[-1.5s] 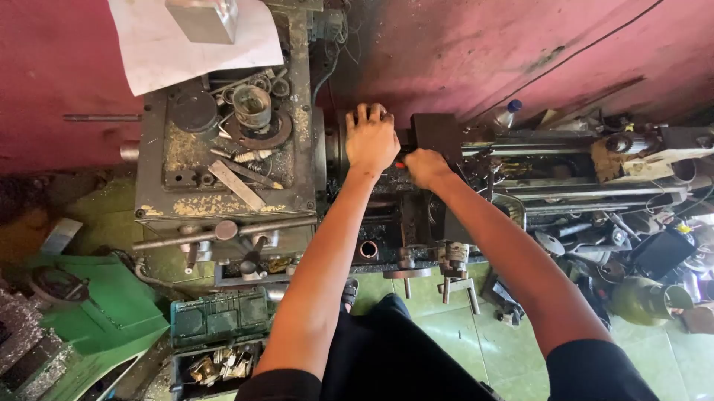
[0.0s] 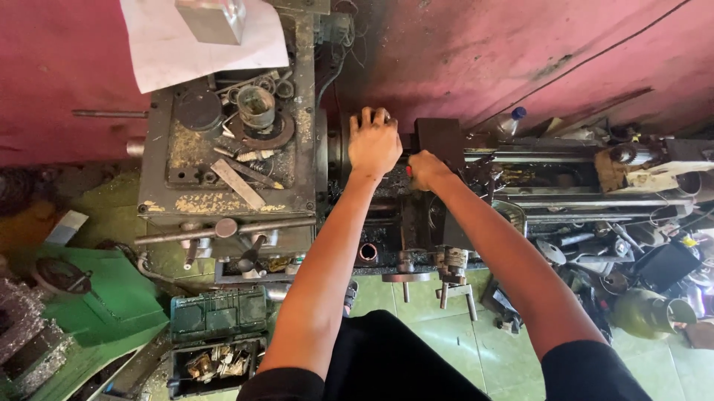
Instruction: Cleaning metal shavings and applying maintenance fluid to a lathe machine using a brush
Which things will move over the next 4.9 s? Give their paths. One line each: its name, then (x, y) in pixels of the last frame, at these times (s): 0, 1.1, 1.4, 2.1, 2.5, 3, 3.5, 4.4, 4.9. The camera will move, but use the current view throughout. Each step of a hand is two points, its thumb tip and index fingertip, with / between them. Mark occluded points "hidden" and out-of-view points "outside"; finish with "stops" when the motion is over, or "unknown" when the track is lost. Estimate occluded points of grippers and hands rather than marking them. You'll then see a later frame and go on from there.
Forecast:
red-handled paintbrush: (409, 170) (416, 168) (409, 178) (408, 174) (410, 182) (411, 178) (413, 183) stops
left hand: (393, 135)/(391, 130) (400, 144)/(391, 139) (402, 154)/(392, 144) (402, 170)/(392, 156) (398, 162)/(390, 152) (401, 164)/(391, 153) stops
right hand: (415, 183)/(414, 177) (422, 183)/(421, 178) (419, 186)/(416, 182) (415, 187)/(414, 182) (415, 190)/(415, 187) (415, 187)/(417, 184) (418, 198)/(418, 191) stops

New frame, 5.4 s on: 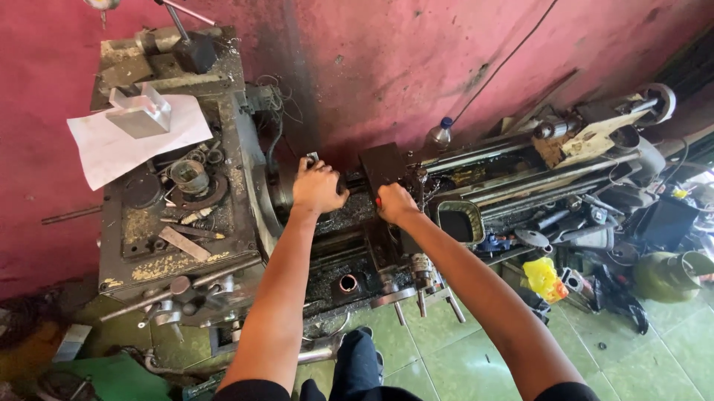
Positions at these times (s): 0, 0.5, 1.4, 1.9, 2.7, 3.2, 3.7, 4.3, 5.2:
red-handled paintbrush: (378, 202) (375, 205) (378, 204) (381, 211) (389, 226) (394, 223) (397, 227) (396, 224) (382, 227)
right hand: (379, 205)/(385, 205) (375, 209)/(382, 207) (378, 208)/(386, 207) (382, 218)/(388, 216) (389, 231)/(394, 231) (392, 232)/(396, 231) (392, 238)/(396, 235) (393, 231)/(394, 227) (378, 235)/(380, 233)

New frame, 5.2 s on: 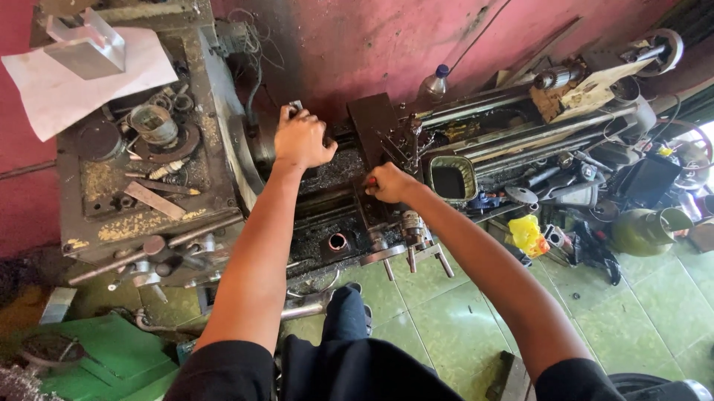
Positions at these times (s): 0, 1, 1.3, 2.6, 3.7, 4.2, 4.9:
red-handled paintbrush: (370, 183) (364, 179) (367, 187) (368, 181) (371, 183) (373, 184) (465, 191)
left hand: (328, 142)/(319, 139) (328, 141)/(319, 135) (328, 141)/(320, 136) (327, 141)/(319, 137) (328, 142)/(318, 137) (339, 149)/(328, 142) (419, 196)/(419, 188)
right hand: (366, 192)/(368, 190) (360, 190)/(365, 191) (363, 199)/(369, 200) (364, 190)/(365, 187) (366, 193)/(372, 195) (364, 188)/(371, 189) (453, 196)/(454, 184)

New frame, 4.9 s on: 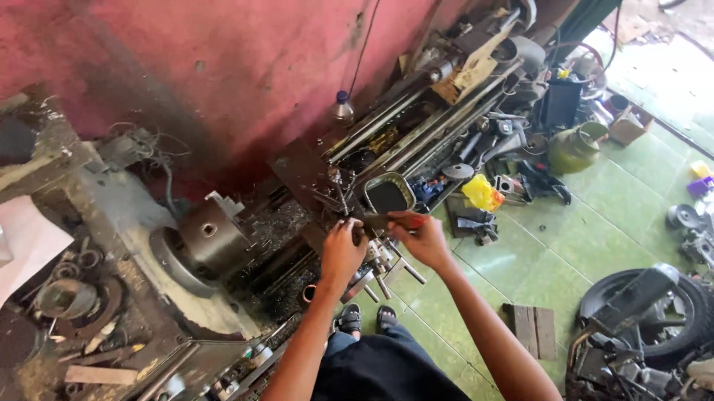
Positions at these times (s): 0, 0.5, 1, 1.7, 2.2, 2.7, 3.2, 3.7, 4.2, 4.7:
red-handled paintbrush: (399, 221) (431, 195) (429, 182) (433, 174) (451, 166) (453, 172) (470, 159) (452, 170) (443, 162) (444, 163)
square oil container: (389, 195) (389, 195) (390, 203) (407, 195) (411, 200) (405, 207) (400, 211) (400, 206) (395, 202) (394, 205)
left hand: (363, 235)/(361, 227) (375, 199)/(370, 191) (366, 194)/(361, 191) (395, 200)/(382, 192) (401, 204)/(385, 197) (389, 212)/(379, 201) stops
right hand: (391, 230)/(388, 218) (424, 201)/(423, 191) (426, 186)/(422, 180) (426, 178)/(425, 176) (445, 168)/(443, 168) (454, 172)/(451, 171) (468, 160)/(465, 157) (451, 173)/(448, 171) (443, 163)/(441, 160) (441, 164)/(441, 164)

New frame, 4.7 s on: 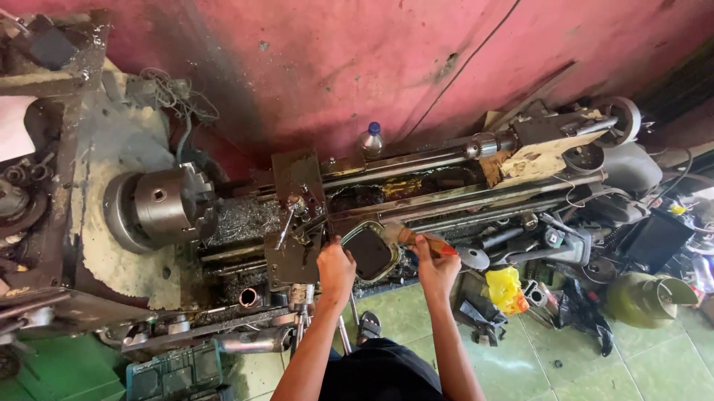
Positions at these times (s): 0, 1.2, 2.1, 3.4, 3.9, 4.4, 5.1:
red-handled paintbrush: (421, 239) (402, 232) (340, 257) (235, 270) (236, 266) (233, 264) (230, 264)
square oil container: (368, 252) (365, 242) (370, 233) stops
left hand: (346, 254)/(342, 240) (340, 247)/(331, 238) (301, 273)/(299, 259) (202, 267)/(208, 268) (195, 245)/(193, 238) (181, 225)/(169, 205) (181, 230)/(172, 215)
right hand: (416, 239)/(418, 239) (403, 233)/(405, 231) (342, 259)/(347, 257) (223, 268)/(227, 261) (222, 271)/(225, 262) (225, 265)/(226, 258) (219, 264)/(223, 258)

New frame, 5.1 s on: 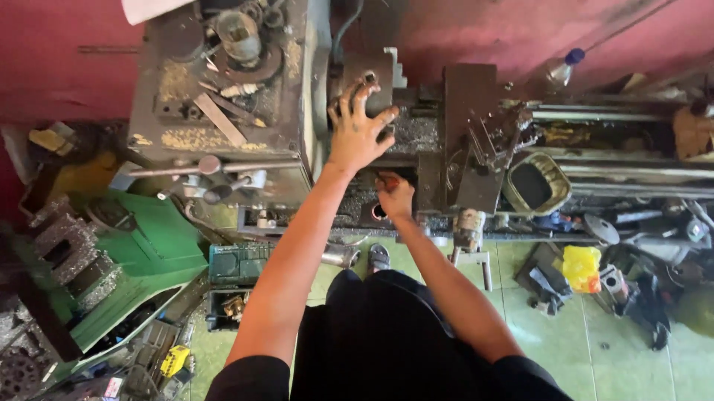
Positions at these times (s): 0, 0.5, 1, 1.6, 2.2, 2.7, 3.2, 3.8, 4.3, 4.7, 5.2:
red-handled paintbrush: (387, 182) (393, 180) (386, 187) (386, 190) (386, 190) (390, 191) (393, 195) (378, 198) (386, 200) (375, 198) (372, 198)
left hand: (390, 135)/(393, 115) (392, 136)/(395, 111) (376, 134)/(400, 104) (345, 124)/(400, 104) (362, 121)/(397, 106) (359, 121)/(396, 107) (378, 122)/(396, 105) (346, 125)/(391, 108) (352, 128)/(394, 108) stops
right hand: (379, 179)/(381, 174) (387, 179)/(386, 172) (377, 186)/(380, 178) (378, 189)/(379, 180) (375, 188)/(377, 180) (381, 189)/(383, 182) (389, 193)/(390, 183) (375, 198)/(375, 182) (383, 197)/(384, 187) (369, 195)/(369, 185) (363, 194)/(365, 185)

